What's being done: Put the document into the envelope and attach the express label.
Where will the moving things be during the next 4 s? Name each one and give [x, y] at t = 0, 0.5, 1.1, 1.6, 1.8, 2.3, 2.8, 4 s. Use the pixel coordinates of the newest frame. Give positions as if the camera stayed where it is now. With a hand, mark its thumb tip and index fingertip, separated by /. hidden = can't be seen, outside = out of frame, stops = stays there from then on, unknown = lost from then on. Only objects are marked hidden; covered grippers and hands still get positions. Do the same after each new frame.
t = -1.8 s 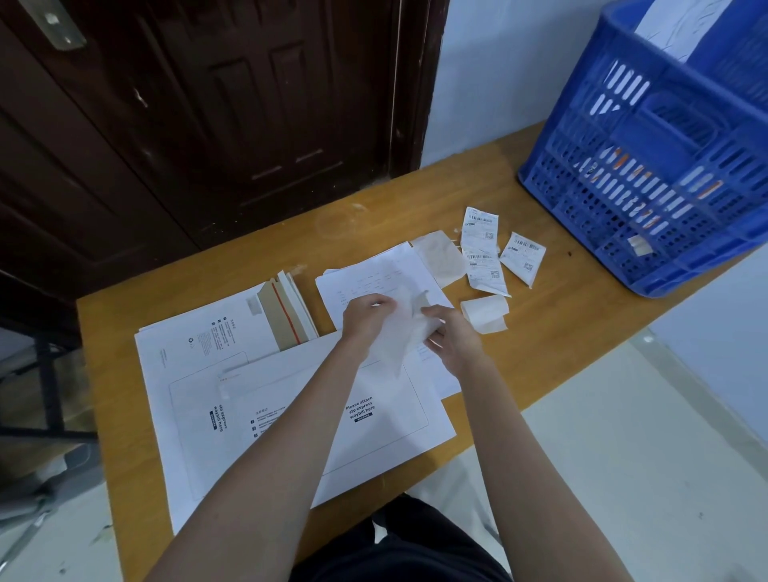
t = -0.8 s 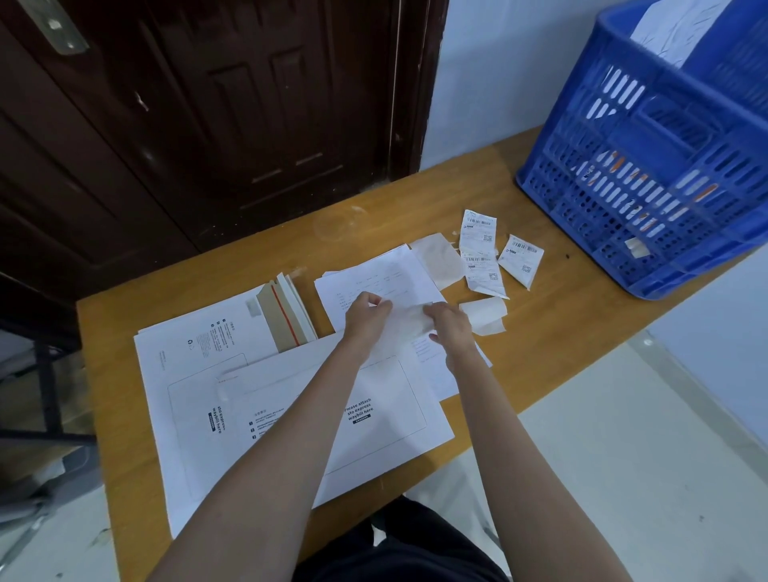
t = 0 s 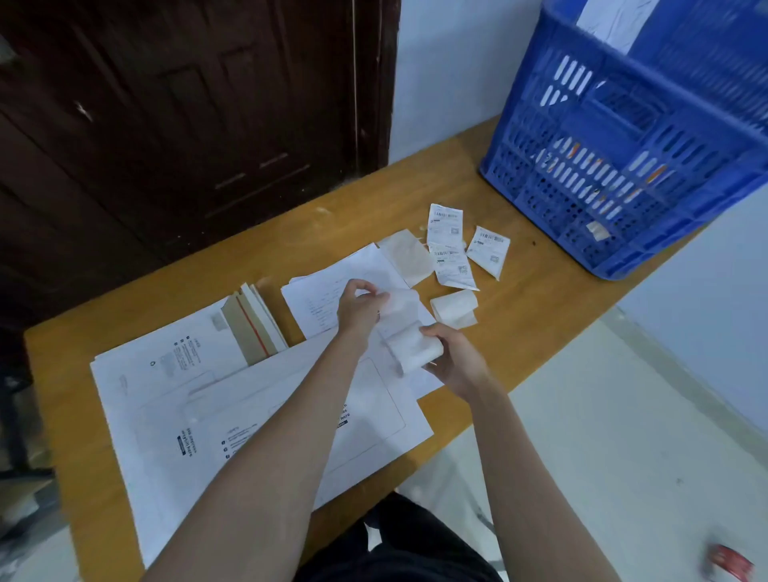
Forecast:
white express label with barcode: [414, 348] [411, 336] [328, 376] [326, 399] [327, 404] [322, 396] [320, 396] [321, 405]
translucent label backing paper: [398, 310] [415, 302] stops
left hand: [386, 293]/[377, 288] [399, 310]/[408, 327] [309, 353]/[318, 360] [311, 376]/[312, 389] [319, 399]/[309, 405] [310, 385]/[302, 391] [311, 389]/[298, 390] [305, 387]/[288, 396]
right hand: [419, 329]/[409, 326] [416, 312]/[413, 327] [341, 358]/[344, 376] [338, 387]/[346, 389] [337, 384]/[343, 393] [334, 378]/[346, 392] [333, 378]/[345, 391] [328, 378]/[350, 387]

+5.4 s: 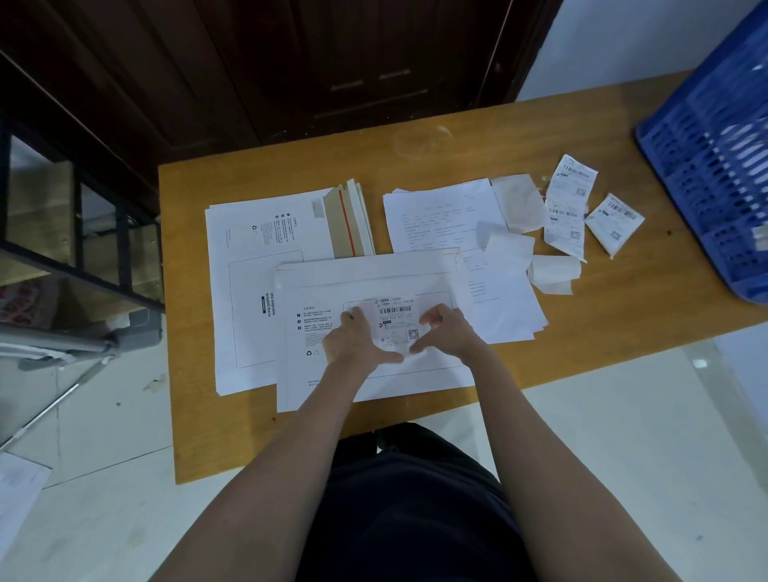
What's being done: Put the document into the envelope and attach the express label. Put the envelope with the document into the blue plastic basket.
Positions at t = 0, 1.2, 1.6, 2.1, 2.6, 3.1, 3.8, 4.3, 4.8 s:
white express label with barcode: [397, 324] [403, 334] [402, 335] [414, 335] [403, 315] hidden hidden hidden hidden
white and orange express envelope: [373, 329] [373, 329] [373, 329] [373, 329] [374, 310] [379, 256] [340, 230] [351, 229] [348, 255]
left hand: [403, 357]/[353, 312] [395, 375]/[383, 302] [391, 375]/[377, 297] [433, 317]/[429, 295] [461, 248]/[415, 249] [416, 158]/[414, 177] [178, 100]/[270, 129] [301, 200]/[292, 188] [261, 202]/[259, 215]
right hand: [412, 353]/[422, 324] [416, 362]/[413, 287] [430, 358]/[411, 293] [445, 321]/[474, 298] [451, 248]/[428, 261] [391, 209]/[390, 173] [391, 169]/[384, 158] [404, 203]/[418, 197] [406, 224]/[427, 199]

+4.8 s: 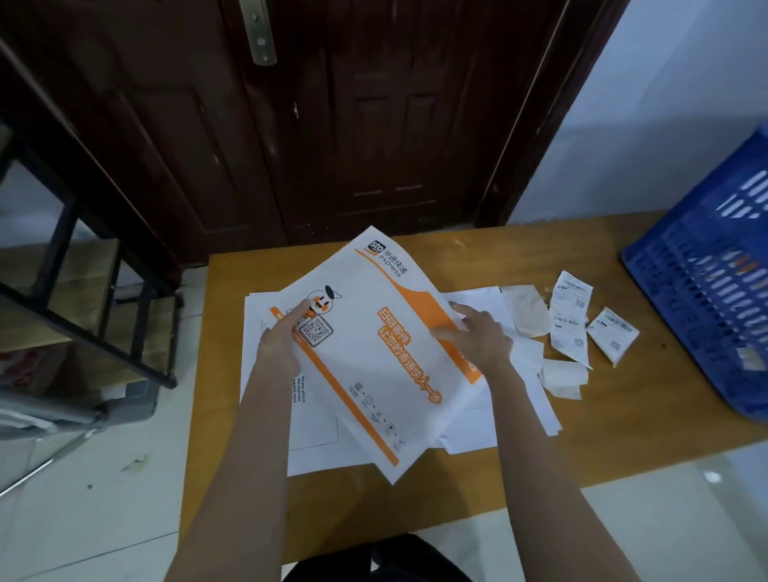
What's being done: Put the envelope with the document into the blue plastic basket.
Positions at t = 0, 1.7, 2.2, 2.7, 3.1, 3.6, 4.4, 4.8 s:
white and orange express envelope: [376, 348] [600, 362] outside outside outside outside outside outside
left hand: [309, 299]/[302, 308] [529, 321]/[515, 316] unknown
right hand: [433, 326]/[450, 304] [689, 376]/[712, 380] outside outside outside outside outside outside

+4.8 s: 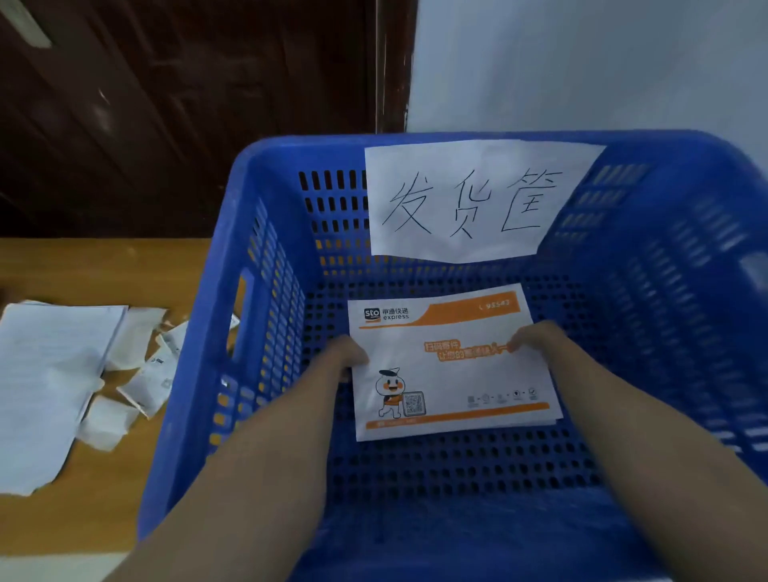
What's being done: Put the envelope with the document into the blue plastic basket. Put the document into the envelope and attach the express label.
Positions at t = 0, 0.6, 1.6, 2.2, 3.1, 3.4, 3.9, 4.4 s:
white and orange express envelope: [450, 360] [443, 364] [413, 432] hidden hidden hidden hidden hidden
left hand: [363, 363]/[363, 363] [366, 364]/[351, 360] [303, 250]/[306, 283] outside outside outside outside outside
right hand: [505, 348]/[530, 336] [507, 357]/[519, 354] [328, 247]/[337, 266] outside outside outside outside outside

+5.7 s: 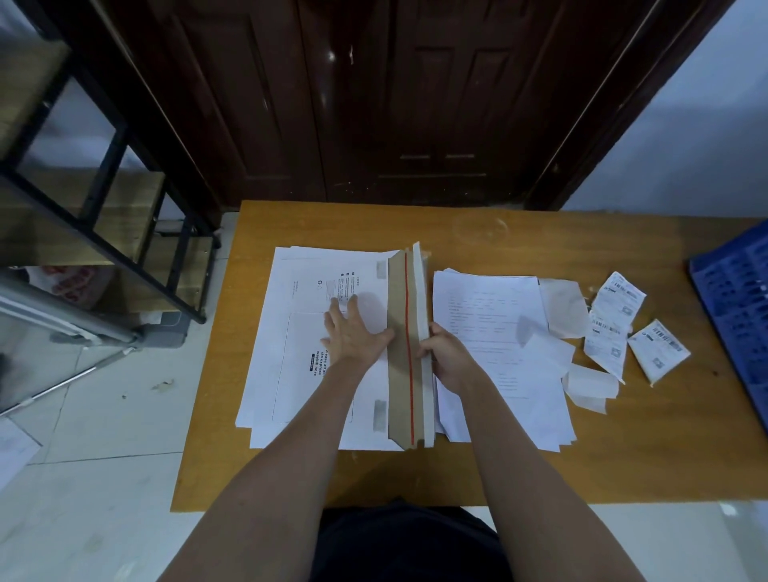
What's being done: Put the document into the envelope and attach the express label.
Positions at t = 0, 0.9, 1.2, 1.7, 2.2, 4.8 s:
white express envelope with open brown flap: [346, 348] [327, 336] [322, 340] [316, 344] [319, 340] [335, 322]
left hand: [391, 329]/[352, 297] [365, 306]/[371, 271] [359, 301]/[362, 271] [350, 305]/[361, 277] [353, 305]/[358, 270] [358, 278]/[376, 254]
right hand: [422, 359]/[407, 334] [393, 309]/[393, 308] [395, 273]/[380, 283] [419, 249]/[384, 268] [376, 299]/[365, 293] [353, 344]/[349, 350]

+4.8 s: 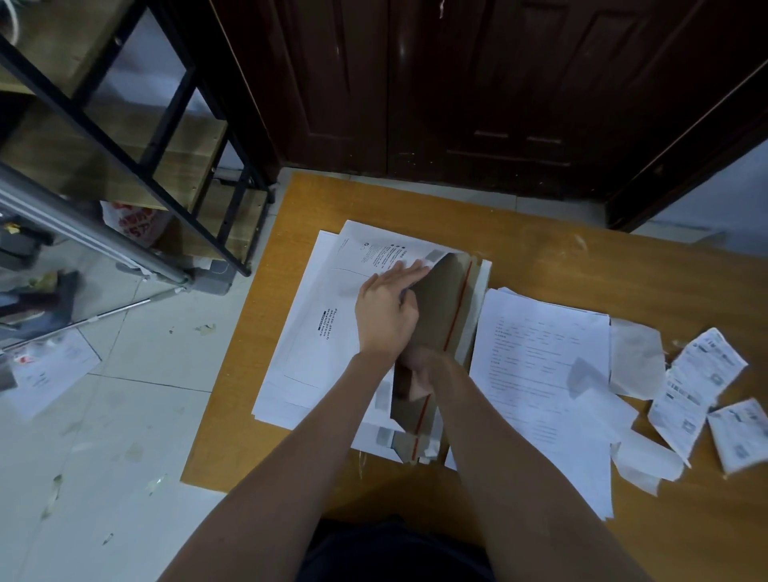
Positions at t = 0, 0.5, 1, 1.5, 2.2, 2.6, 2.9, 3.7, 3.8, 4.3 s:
white express envelope with open brown flap: [366, 334] [388, 340] [416, 349] [421, 351] [376, 347] [369, 347] [371, 346] [383, 349] [385, 350] [388, 353]
printed white document sheet: [540, 390] [540, 390] [540, 390] [540, 390] [539, 388] [551, 379] [565, 377] [525, 369] [525, 362] [517, 340]
left hand: [400, 291]/[425, 266] [406, 286]/[430, 263] [439, 291]/[458, 275] [442, 297]/[457, 279] [407, 296]/[423, 277] [408, 299]/[422, 281] [412, 300]/[425, 283] [421, 298]/[433, 279] [424, 301]/[434, 280] [437, 313]/[447, 288]
right hand: [382, 356]/[377, 364] [443, 318]/[427, 325] [589, 411]/[595, 387] [569, 449]/[627, 447] [628, 434]/[633, 414] [660, 432]/[635, 419] [668, 437]/[650, 415] [638, 411]/[619, 392] [640, 404]/[622, 385] [621, 373]/[612, 352]

